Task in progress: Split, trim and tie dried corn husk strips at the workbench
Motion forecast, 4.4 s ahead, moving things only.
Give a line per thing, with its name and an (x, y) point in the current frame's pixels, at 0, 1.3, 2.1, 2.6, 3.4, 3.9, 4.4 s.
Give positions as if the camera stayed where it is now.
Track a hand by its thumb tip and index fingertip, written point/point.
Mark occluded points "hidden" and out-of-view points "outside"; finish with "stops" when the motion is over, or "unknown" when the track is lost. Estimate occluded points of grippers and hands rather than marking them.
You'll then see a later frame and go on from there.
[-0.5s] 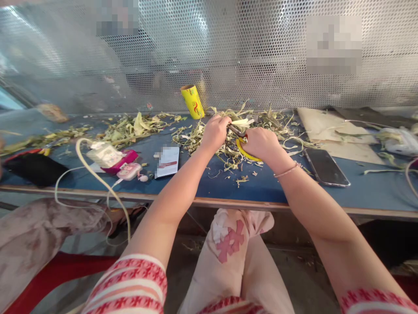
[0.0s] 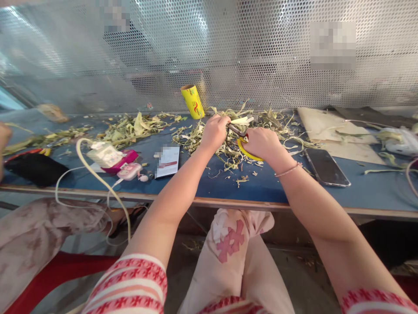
bunch of pale corn husk strips: (238, 122) (234, 107) (246, 114) (235, 123) (239, 117) (242, 118) (247, 120)
scissors with yellow and red handles: (243, 142) (260, 145) (269, 147) stops
left hand: (224, 123)/(231, 123) (219, 122)/(216, 118) (241, 138)/(239, 133) (239, 140)/(243, 130) (242, 126)/(241, 130) (238, 128)/(238, 122) (242, 127)/(240, 128)
right hand: (241, 140)/(249, 140) (259, 142)/(262, 139) (246, 126)/(245, 130) (239, 134)/(237, 126) (241, 130)/(244, 128) (237, 131)/(241, 131) (242, 126)/(242, 128)

